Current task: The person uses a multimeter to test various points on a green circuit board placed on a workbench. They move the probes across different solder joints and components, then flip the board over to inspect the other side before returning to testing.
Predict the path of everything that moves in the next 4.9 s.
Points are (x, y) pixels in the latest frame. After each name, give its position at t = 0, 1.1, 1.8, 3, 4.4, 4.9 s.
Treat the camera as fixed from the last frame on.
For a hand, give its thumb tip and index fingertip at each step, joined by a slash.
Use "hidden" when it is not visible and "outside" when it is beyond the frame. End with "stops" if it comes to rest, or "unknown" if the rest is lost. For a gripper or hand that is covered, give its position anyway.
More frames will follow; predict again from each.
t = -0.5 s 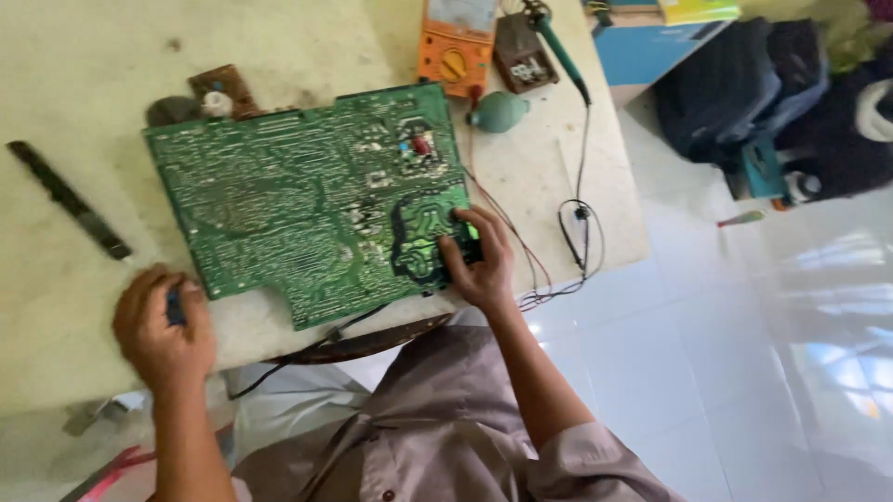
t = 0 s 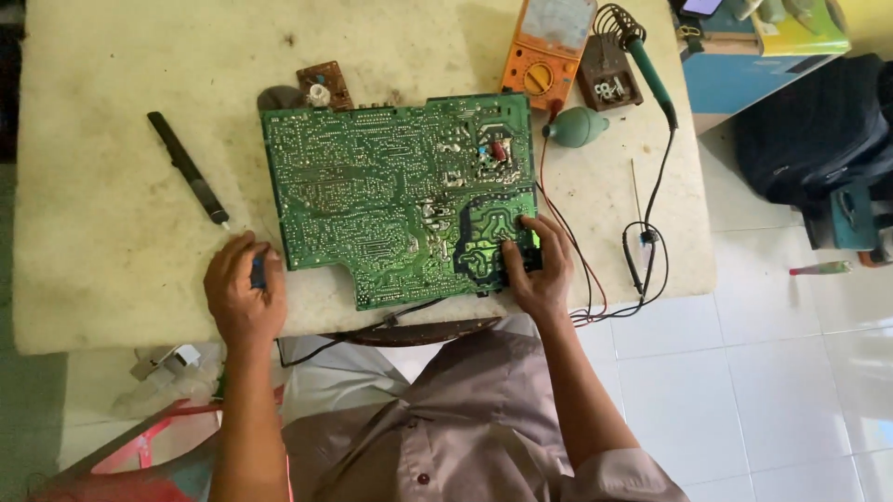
black multimeter probe with lead: (649, 261) (634, 266) (524, 198) (543, 184) (523, 180) (527, 181)
right hand: (505, 243)/(523, 219) (623, 268)/(628, 266) (505, 175)/(516, 175) (534, 175)/(540, 178) (501, 158)/(510, 153) (504, 167)/(509, 154)

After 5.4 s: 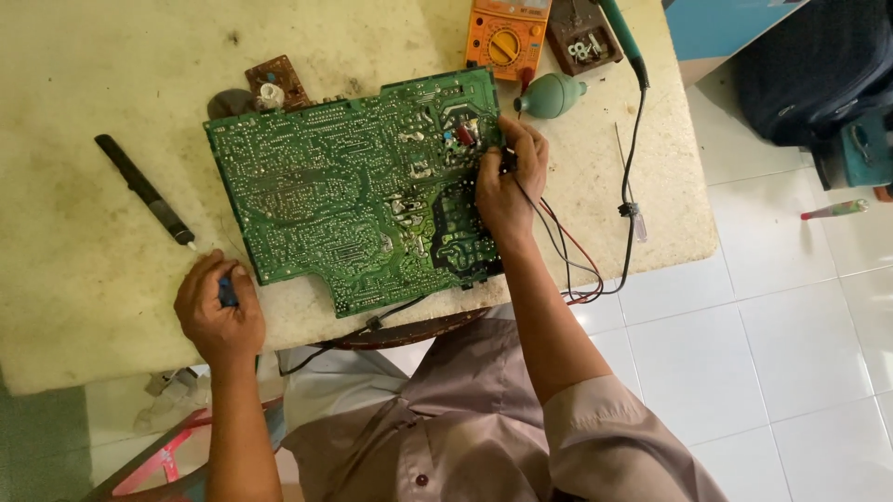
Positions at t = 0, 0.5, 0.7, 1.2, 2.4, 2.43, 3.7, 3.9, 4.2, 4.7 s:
black multimeter probe with lead: (505, 159) (513, 156) (518, 151) (569, 179) (568, 207) (567, 205) (568, 210) (567, 211) (586, 237) (588, 219)
red multimeter test lead: (569, 237) (569, 237) (569, 237) (569, 237) (569, 237) (569, 237) (569, 237) (569, 237) (565, 218) (600, 230)
left hand: (237, 264)/(236, 264) (237, 265)/(234, 264) (236, 265)/(233, 262) (235, 264)/(233, 264) (239, 267)/(235, 267) (239, 266)/(235, 267) (241, 267)/(238, 267) (240, 267)/(237, 266) (199, 276)/(200, 271) (544, 316)/(535, 275)
right hand: (496, 149)/(500, 120) (488, 133)/(504, 122) (465, 123)/(491, 120) (557, 146)/(552, 143) (544, 196)/(551, 189) (538, 198)/(549, 189) (538, 205)/(544, 198) (537, 206)/(548, 195) (560, 236)/(568, 238) (565, 194)/(562, 179)

